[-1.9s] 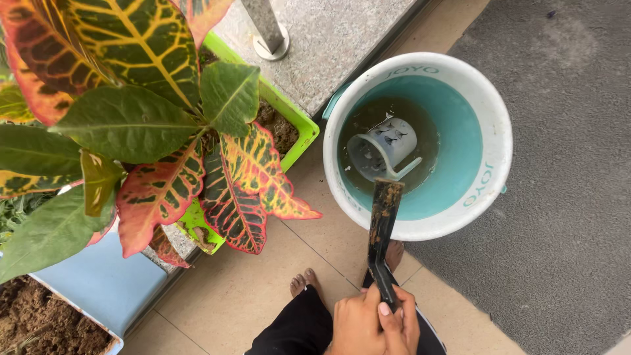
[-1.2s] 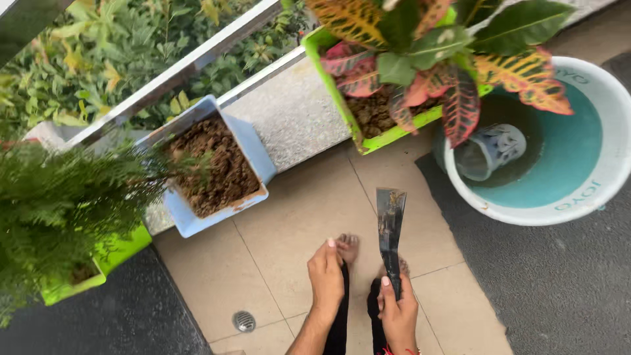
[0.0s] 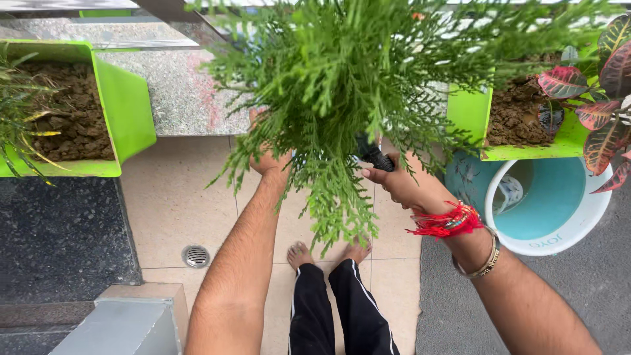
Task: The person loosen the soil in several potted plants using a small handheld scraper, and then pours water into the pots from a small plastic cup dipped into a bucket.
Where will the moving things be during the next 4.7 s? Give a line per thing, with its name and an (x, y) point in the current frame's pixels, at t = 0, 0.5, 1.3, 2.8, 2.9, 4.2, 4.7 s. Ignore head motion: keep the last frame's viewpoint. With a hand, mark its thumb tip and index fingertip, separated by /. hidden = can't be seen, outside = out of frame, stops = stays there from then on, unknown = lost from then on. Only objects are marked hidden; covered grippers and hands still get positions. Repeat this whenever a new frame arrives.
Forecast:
black-handled metal scraper: (367, 151) (369, 155) hidden (387, 122) (376, 111) (342, 177) (332, 145)
left hand: (279, 123)/(258, 110) (283, 124)/(266, 111) (291, 129)/(279, 116) (289, 126)/(279, 121) (289, 127)/(279, 122) (270, 119)/(268, 121) (271, 127)/(273, 136)
right hand: (362, 170)/(379, 175) (372, 198)/(387, 196) (357, 185)/(359, 188) (386, 116)/(397, 106) (385, 121)/(394, 109) (357, 209)/(358, 212) (345, 175)/(356, 165)

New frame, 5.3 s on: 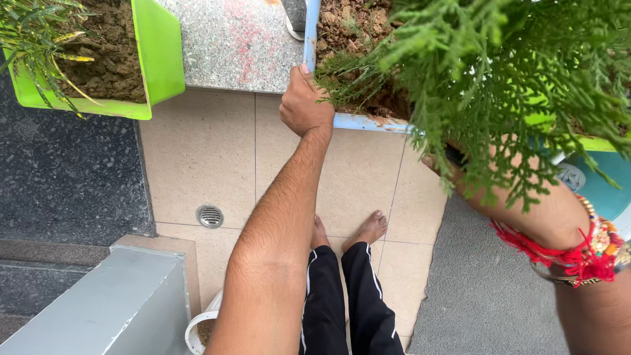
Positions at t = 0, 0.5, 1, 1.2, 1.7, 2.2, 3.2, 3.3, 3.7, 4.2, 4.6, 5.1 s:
black-handled metal scraper: (449, 153) (391, 118) hidden hidden hidden (398, 153) (412, 118) (414, 122) (404, 106) (422, 107) (414, 99) (405, 139)
left hand: (305, 68)/(308, 80) (310, 65)/(310, 77) (309, 66)/(308, 78) (308, 67)/(308, 80) (308, 69)/(307, 79) (302, 75)/(303, 78) (328, 86)/(301, 74) (329, 84)/(304, 74) (323, 81)/(306, 76) (311, 76)/(304, 79) (310, 77)/(303, 80) (345, 81)/(337, 82)
right hand: (433, 159)/(440, 146) (447, 179)/(446, 163) (448, 193)/(438, 178) (461, 190)/(462, 182) (455, 157)/(449, 160) (418, 162)/(402, 167) (427, 128)/(407, 135) (409, 128)/(398, 131) (388, 142)/(397, 140) (405, 145)/(414, 143) (393, 145)/(402, 147) (399, 169)/(396, 176)

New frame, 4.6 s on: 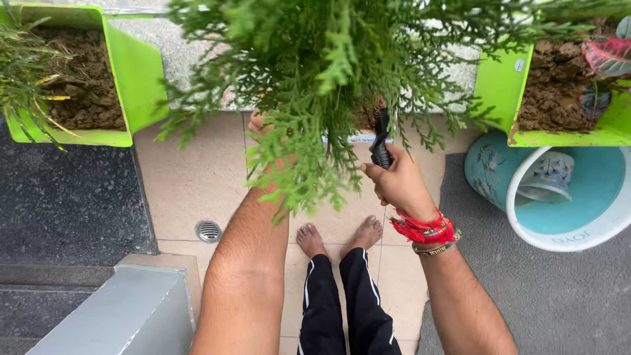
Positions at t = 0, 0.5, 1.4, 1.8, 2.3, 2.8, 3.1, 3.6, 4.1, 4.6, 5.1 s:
black-handled metal scraper: (381, 126) (375, 162) (395, 172) (404, 153) (421, 161) (392, 144) (394, 160) (402, 147) (410, 135) (419, 122) (391, 194)
left hand: (291, 108)/(286, 111) (322, 111)/(316, 112) (303, 101)/(295, 106) (296, 95)/(287, 102) (288, 92)/(285, 104) (286, 100)/(285, 106) (292, 106)/(283, 103) (299, 96)/(284, 98) (303, 101)/(286, 101) (302, 100)/(293, 103) (297, 100)/(287, 101)
right hand: (365, 168)/(374, 170) (371, 189)/(370, 196) (399, 152)/(388, 162) (396, 189)/(397, 170) (423, 201)/(435, 173) (410, 189)/(406, 170) (388, 199)/(396, 185) (407, 119)/(414, 117) (429, 163)/(421, 136) (447, 145)/(432, 126) (387, 220)/(399, 191)

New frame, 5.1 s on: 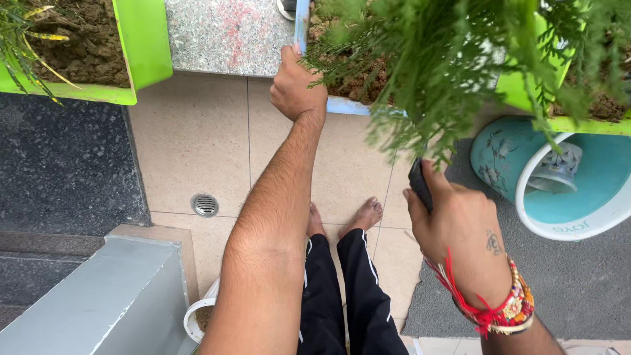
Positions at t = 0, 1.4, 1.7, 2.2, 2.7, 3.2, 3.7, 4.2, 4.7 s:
black-handled metal scraper: (417, 168) (363, 127) (354, 110) (364, 136) (336, 96) (373, 133) (374, 120) (343, 103) (338, 103)
left hand: (308, 59)/(296, 59) (298, 55)/(294, 57) (297, 55)/(293, 59) (295, 53)/(294, 59) stops
right hand: (410, 196)/(426, 165) (360, 171)/(372, 139) (358, 138)/(354, 130) (401, 155)/(376, 158) (345, 112)/(330, 121) (362, 179)/(377, 155) (383, 141)/(402, 141) (343, 121)/(367, 141) (339, 118)/(344, 138)

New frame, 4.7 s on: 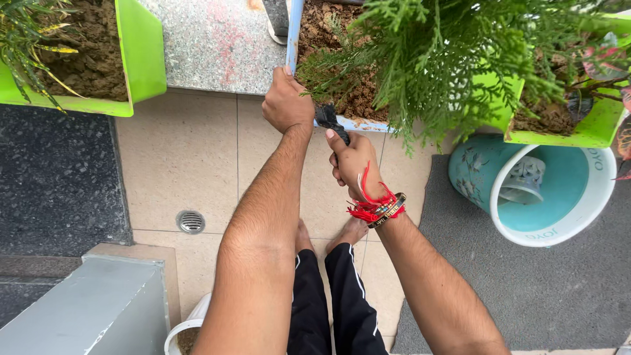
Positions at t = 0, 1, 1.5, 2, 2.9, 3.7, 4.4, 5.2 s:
black-handled metal scraper: (326, 116) (378, 122) (354, 122) (364, 146) hidden hidden hidden hidden
left hand: (287, 68)/(286, 79) (282, 68)/(283, 79) (281, 74)/(282, 82) (289, 83)/(281, 81) (290, 74)/(283, 85) (289, 73)/(283, 83) (296, 75)/(279, 83) (286, 71)/(280, 83)
right hand: (328, 130)/(332, 149) (371, 173)/(383, 145) (360, 149)/(360, 121) (369, 178)/(370, 156) (384, 188)/(388, 165) (394, 170)/(398, 157) (390, 162)/(396, 154) (428, 169)/(434, 153)

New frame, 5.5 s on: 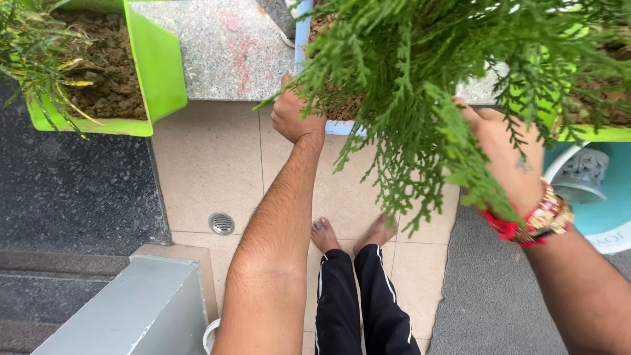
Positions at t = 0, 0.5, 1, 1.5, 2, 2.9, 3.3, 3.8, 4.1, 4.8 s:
black-handled metal scraper: hidden hidden (410, 174) (382, 157) (359, 143) (369, 146) (376, 148) (368, 156) (385, 160) (402, 146)
left hand: (312, 80)/(297, 88) (308, 89)/(300, 100) (305, 90)/(298, 90) (307, 90)/(287, 79) (310, 81)/(295, 75) (326, 85)/(314, 84) (316, 92)/(308, 87) (313, 90)/(307, 81) (311, 94)/(307, 84) (286, 75)/(282, 61)
right hand: (452, 147)/(454, 113) (394, 189)/(397, 188) (420, 200)/(416, 177) (393, 140)/(392, 114) (372, 160)/(371, 141) (377, 169)/(384, 144) (374, 177)/(376, 146) (369, 194)/(370, 165) (386, 198)/(392, 175) (412, 188)/(398, 180)

